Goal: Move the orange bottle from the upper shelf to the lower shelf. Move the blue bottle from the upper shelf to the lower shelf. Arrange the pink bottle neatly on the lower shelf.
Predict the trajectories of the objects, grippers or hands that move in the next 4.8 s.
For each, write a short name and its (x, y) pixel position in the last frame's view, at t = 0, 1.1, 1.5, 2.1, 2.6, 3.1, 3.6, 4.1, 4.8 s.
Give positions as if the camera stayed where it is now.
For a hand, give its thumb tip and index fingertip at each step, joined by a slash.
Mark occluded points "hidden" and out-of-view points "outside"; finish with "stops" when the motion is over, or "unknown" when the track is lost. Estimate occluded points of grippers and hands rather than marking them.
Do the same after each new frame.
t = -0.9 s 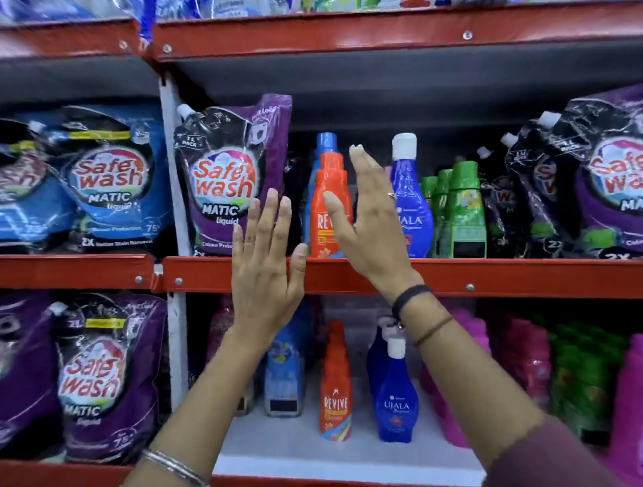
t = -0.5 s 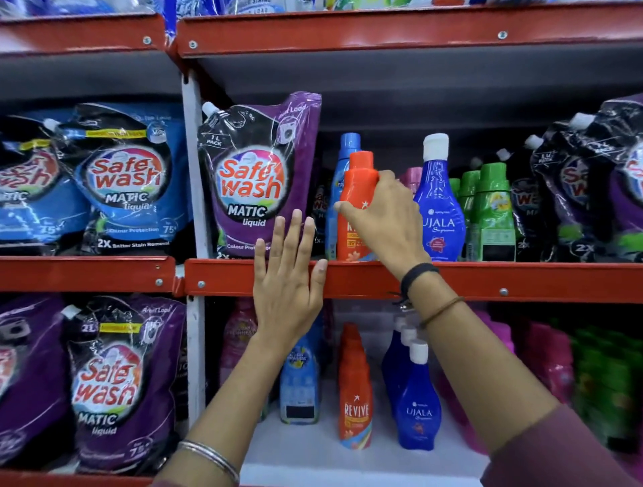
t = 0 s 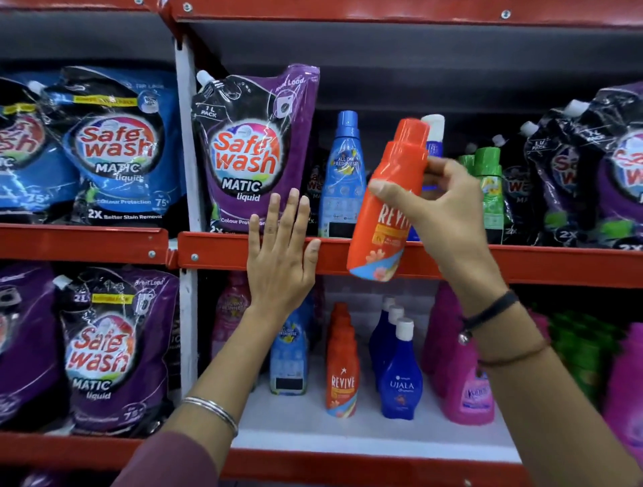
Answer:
orange Revive bottle: (390, 201) (347, 393) stops
blue Ujala bottle with white cap: (432, 181) (432, 181) (432, 181) (426, 188) (514, 187) (434, 365) (416, 397) stops
left hand: (314, 234)/(300, 197) (329, 237)/(307, 200) (331, 240)/(308, 201) (384, 241)/(362, 204) (385, 241)/(363, 204) (383, 242)/(363, 204) (383, 242)/(362, 205) (397, 242)/(374, 205) (446, 242)/(422, 202)
right hand: (372, 180)/(408, 160) (329, 389)/(358, 361) (377, 337)/(396, 320) (421, 198)/(433, 182) (499, 203)/(535, 179) (432, 382)/(443, 352) (416, 408)/(422, 381) (468, 386)/(476, 365) (608, 395)/outside

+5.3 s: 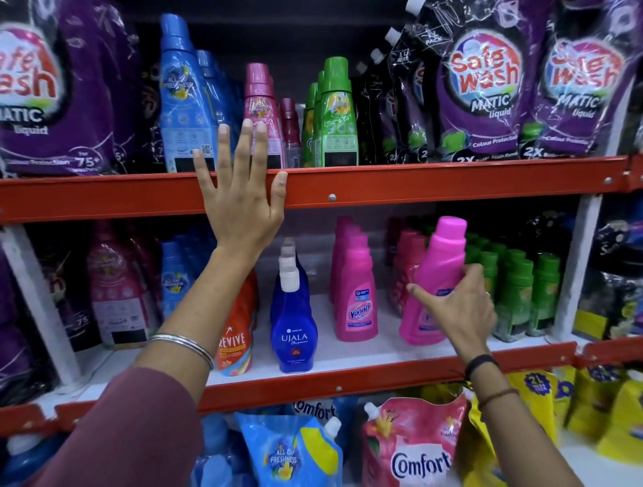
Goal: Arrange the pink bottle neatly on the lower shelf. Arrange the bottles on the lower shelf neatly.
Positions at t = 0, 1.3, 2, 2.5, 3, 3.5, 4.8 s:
pink Vanish bottle: (435, 281) (365, 305) stops
left hand: (281, 167)/(257, 125) (349, 291)/(344, 255) (366, 318)/(356, 294) (359, 316)/(354, 293) (262, 328)/(264, 306) (247, 328)/(278, 312) (173, 336)/(205, 314)
right hand: (410, 287)/(459, 276) (399, 305)/(387, 306) (408, 317)/(386, 305) (408, 310)/(385, 304) (325, 323)/(315, 311) (329, 316)/(303, 318) (243, 328)/(237, 322)

